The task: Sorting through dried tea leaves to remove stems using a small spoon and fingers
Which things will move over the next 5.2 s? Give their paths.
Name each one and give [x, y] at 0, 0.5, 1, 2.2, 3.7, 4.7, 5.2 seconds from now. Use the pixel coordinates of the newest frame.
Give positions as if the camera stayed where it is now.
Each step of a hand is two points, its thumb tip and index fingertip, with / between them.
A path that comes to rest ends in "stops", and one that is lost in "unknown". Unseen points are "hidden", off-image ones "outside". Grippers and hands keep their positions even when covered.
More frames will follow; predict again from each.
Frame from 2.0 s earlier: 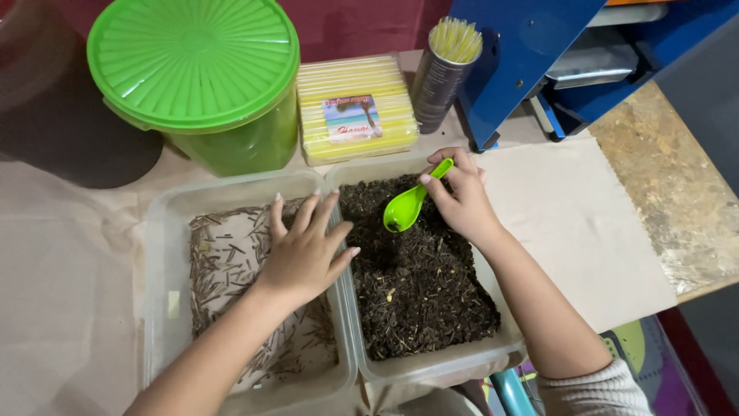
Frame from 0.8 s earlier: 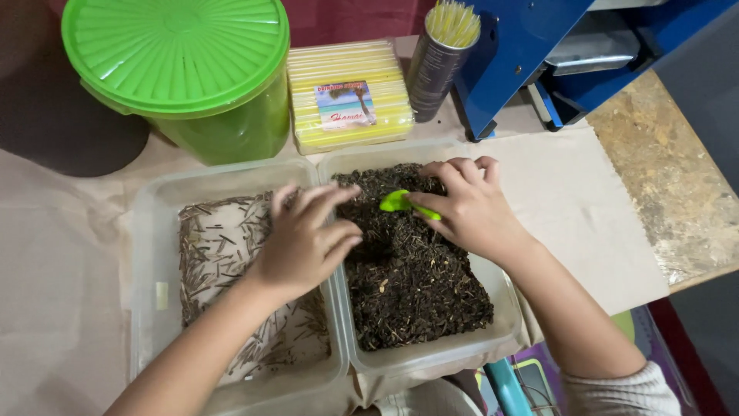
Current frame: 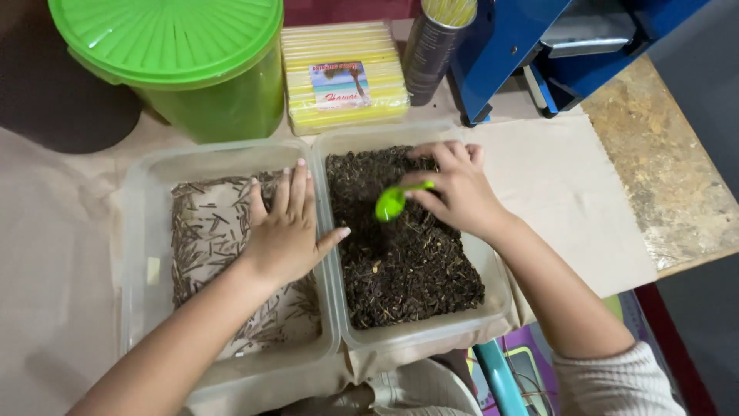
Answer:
green plastic spoon: [398, 198] [455, 217] [413, 200] [416, 205] [391, 201] stops
left hand: [348, 231]/[310, 180] [346, 229]/[324, 183] [364, 243]/[366, 208] [353, 226]/[348, 196] [360, 220]/[352, 217] [344, 220]/[350, 204] [364, 236]/[363, 232]
right hand: [407, 190]/[407, 187] [458, 227]/[468, 218] [426, 201]/[426, 191] [424, 202]/[426, 194] [411, 171]/[400, 183] [414, 167]/[405, 177] [408, 172]/[401, 181]

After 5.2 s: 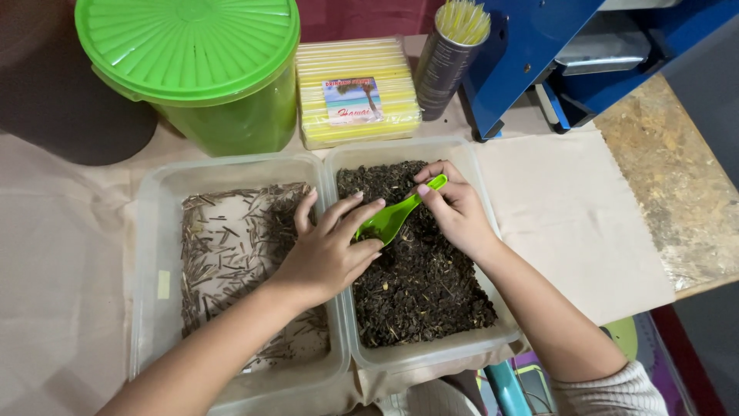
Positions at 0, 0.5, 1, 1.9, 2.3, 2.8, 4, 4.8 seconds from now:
left hand: [374, 253]/[373, 248] [335, 223]/[330, 223] [362, 255]/[368, 237] [359, 247]/[362, 247] [359, 252]/[367, 247] [363, 249]/[366, 248] [366, 248]/[369, 230] [298, 218]/[303, 205]

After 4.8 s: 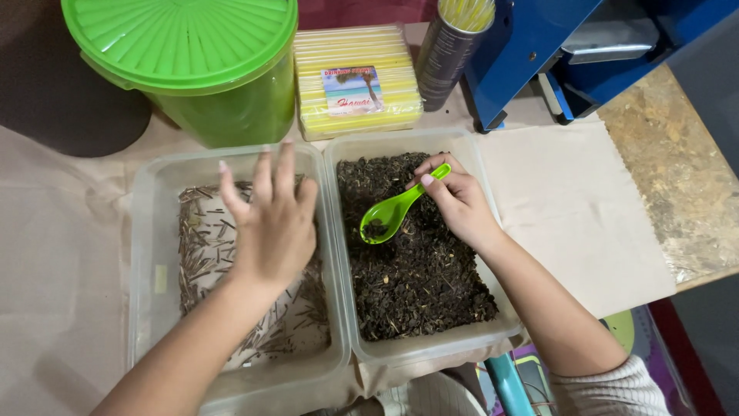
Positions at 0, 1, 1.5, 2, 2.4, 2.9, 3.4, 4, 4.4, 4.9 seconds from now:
green plastic spoon: [398, 208] [404, 207] [402, 210] [406, 201] [460, 228] [461, 287] [422, 212] [438, 193] [440, 195] [429, 216]
left hand: [296, 211]/[301, 197] [374, 252]/[378, 234] [374, 251]/[375, 249] [306, 212]/[313, 186] [362, 233]/[352, 207] [355, 222]/[346, 211] [354, 223]/[352, 200] stops
right hand: [423, 178]/[412, 188] [425, 175]/[411, 186] [423, 177]/[411, 190] [409, 199]/[417, 196] [443, 217]/[466, 213] [441, 264]/[463, 265] [416, 200]/[432, 203] [443, 203]/[448, 190] [451, 189]/[455, 185] [437, 206]/[447, 210]

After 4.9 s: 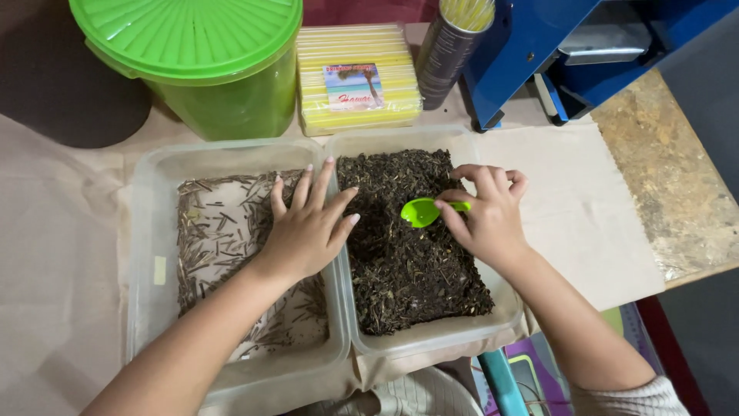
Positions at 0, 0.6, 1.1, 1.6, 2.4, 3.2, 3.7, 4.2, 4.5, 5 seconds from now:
green plastic spoon: [430, 210] [432, 210] [422, 218] [433, 212] [459, 180] [453, 190] [420, 210] [423, 211] [434, 181] [426, 209]
left hand: [355, 218]/[353, 196] [368, 223]/[369, 200] [388, 254]/[387, 247] [371, 218]/[373, 216] [310, 198]/[313, 188] [322, 203]/[322, 192] [374, 238]/[387, 229] [371, 231]/[379, 227] [330, 199]/[336, 202] [320, 203]/[326, 193]
right hand: [437, 201]/[447, 205] [445, 190]/[448, 199] [435, 193]/[433, 204] [444, 211]/[451, 199] [478, 176]/[479, 172] [471, 177]/[473, 180] [435, 191]/[435, 195] [440, 189]/[436, 197] [440, 184]/[443, 176] [438, 196]/[446, 197]

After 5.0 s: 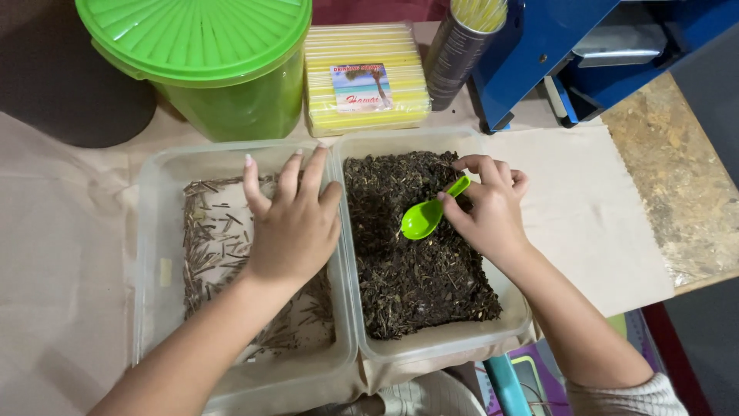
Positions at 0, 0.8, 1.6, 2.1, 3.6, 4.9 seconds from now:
green plastic spoon: [432, 211] [428, 212] [418, 206] [419, 190] [420, 232] [398, 249]
left hand: [326, 206]/[332, 195] [377, 243]/[381, 231] [374, 227]/[370, 229] [338, 212]/[332, 198] [363, 236]/[348, 188] [360, 235]/[348, 191]
right hand: [444, 198]/[452, 199] [440, 193]/[442, 196] [432, 189]/[430, 188] [422, 189]/[421, 184] [430, 249]/[421, 232] [412, 247]/[413, 245]

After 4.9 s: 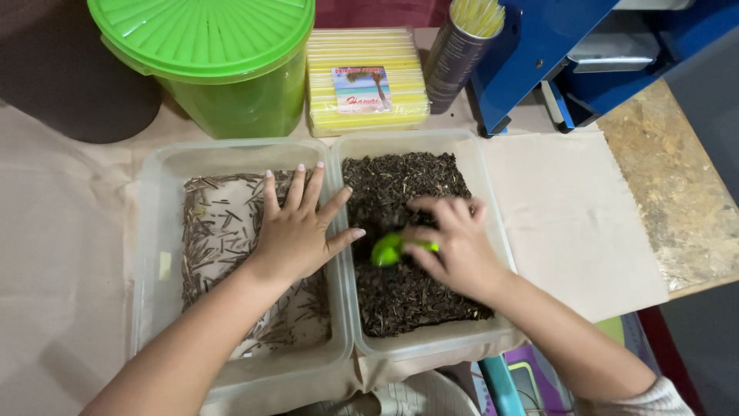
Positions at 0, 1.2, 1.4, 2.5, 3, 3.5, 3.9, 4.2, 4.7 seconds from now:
green plastic spoon: [396, 247] [406, 224] [402, 223] [403, 223] [407, 219] [402, 222] [403, 222] [411, 217] [410, 218]
left hand: [358, 233]/[348, 189] [358, 233]/[347, 191] [358, 233]/[347, 191] [367, 245]/[366, 234] [370, 240]/[366, 240] [335, 215]/[338, 213] [319, 209]/[322, 190] [377, 250]/[376, 231] [382, 247]/[374, 239]
right hand: [409, 245]/[410, 243] [413, 219]/[420, 219] [406, 217]/[414, 214] [411, 204]/[411, 209] [417, 198]/[415, 202] [410, 203]/[419, 204] [421, 198]/[428, 207] [435, 193]/[438, 205] [432, 194]/[435, 205]

